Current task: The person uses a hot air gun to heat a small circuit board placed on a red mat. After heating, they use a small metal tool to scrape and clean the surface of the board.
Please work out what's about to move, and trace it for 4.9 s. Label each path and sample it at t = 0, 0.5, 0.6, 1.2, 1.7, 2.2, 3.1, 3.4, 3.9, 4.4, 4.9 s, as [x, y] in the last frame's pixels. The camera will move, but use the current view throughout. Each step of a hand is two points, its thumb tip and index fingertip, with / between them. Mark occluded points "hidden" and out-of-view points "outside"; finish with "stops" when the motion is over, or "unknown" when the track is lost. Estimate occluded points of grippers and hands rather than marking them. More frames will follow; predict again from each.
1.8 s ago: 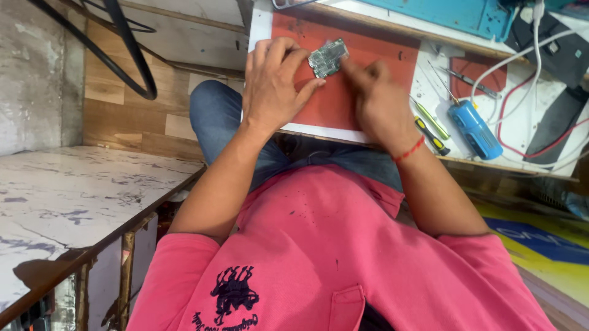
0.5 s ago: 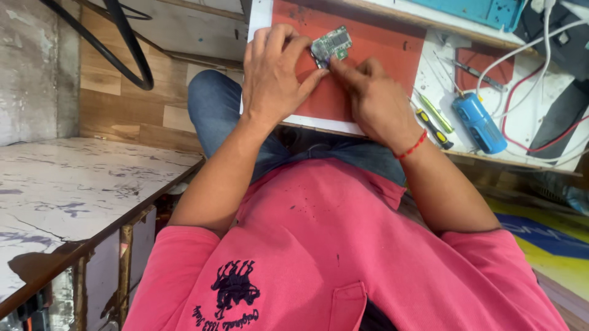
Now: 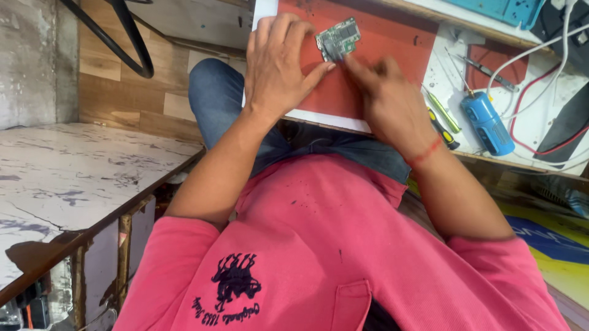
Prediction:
small cleaning brush: [335, 50] [331, 50] [351, 19] [331, 51] [329, 49] [329, 47] [346, 37] [332, 52] [340, 51] [332, 51] [335, 48]
left hand: [328, 65]/[308, 29] [329, 67]/[315, 33] [330, 67]/[316, 34] [325, 62]/[313, 29] [325, 61]/[312, 26] [323, 61]/[312, 27] [328, 62]/[309, 28] [326, 67]/[309, 36] [323, 69]/[307, 38] [323, 72]/[305, 41] [321, 64]/[310, 39]
right hand: [363, 77]/[337, 46] [368, 79]/[344, 55] [374, 63]/[361, 34] [357, 77]/[340, 51] [364, 81]/[342, 53] [360, 77]/[341, 52] [364, 69]/[353, 40] [356, 77]/[341, 51] [367, 82]/[348, 52] [365, 85]/[344, 55] [369, 86]/[346, 56]

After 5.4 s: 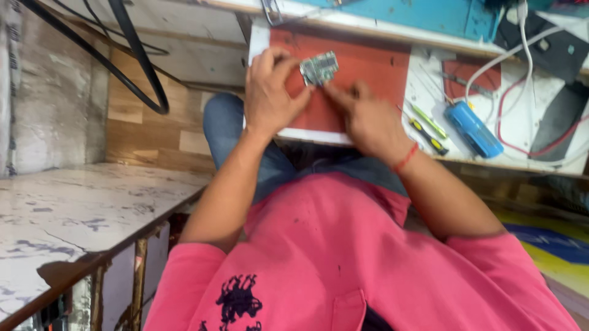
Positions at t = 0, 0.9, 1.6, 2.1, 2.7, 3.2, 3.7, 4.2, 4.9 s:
small cleaning brush: [318, 78] [327, 57] [330, 55] [331, 53] [327, 75] [326, 81] [324, 71] [326, 68] [313, 78]
left hand: [310, 86]/[298, 60] [316, 93]/[296, 73] [318, 94]/[299, 72] [318, 92]/[298, 73] [313, 94]/[296, 77] [312, 92]/[296, 73] stops
right hand: [351, 105]/[327, 77] [351, 92]/[335, 68] [352, 88]/[339, 67] [356, 90]/[339, 64] [353, 105]/[334, 73] [354, 103]/[332, 71] [353, 94]/[330, 65] [357, 98]/[335, 66] [340, 99]/[321, 78]

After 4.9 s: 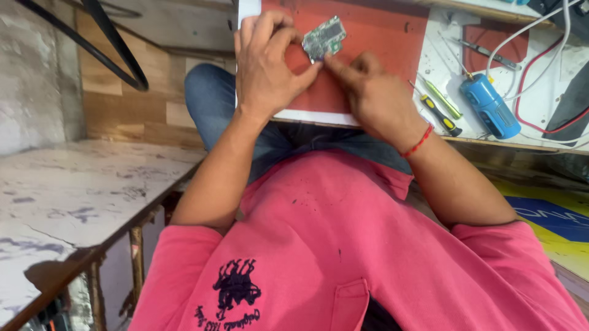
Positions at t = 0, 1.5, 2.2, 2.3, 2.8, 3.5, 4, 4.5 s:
small green circuit board: [324, 39] [325, 36] [332, 43] [328, 42] [324, 55] [323, 55] [327, 45] [323, 43]
small cleaning brush: [318, 52] [318, 44] [327, 52] [340, 18] [336, 35] [338, 42] [342, 23] [331, 23]
left hand: [315, 65]/[298, 44] [316, 65]/[298, 38] [321, 67]/[305, 43] [319, 70]/[302, 48] [316, 80]/[300, 56] [327, 70]/[296, 17] [317, 67]/[300, 45] [317, 67]/[299, 41]
right hand: [348, 78]/[327, 53] [351, 75]/[334, 52] [363, 74]/[344, 45] [362, 72]/[346, 42] [362, 83]/[342, 55] [351, 70]/[324, 37] [371, 73]/[347, 43] [351, 67]/[339, 41]

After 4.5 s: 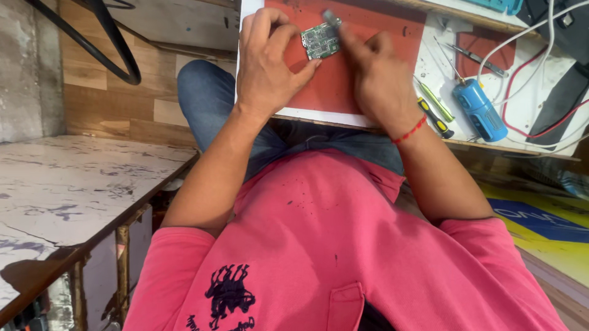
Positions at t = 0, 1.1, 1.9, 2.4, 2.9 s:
small cleaning brush: [331, 19] [336, 38] [333, 37] [327, 46] [319, 56]
right hand: [351, 65]/[339, 38] [360, 77]/[338, 47] [358, 70]/[342, 42] [356, 74]/[339, 43] [357, 83]/[337, 53]

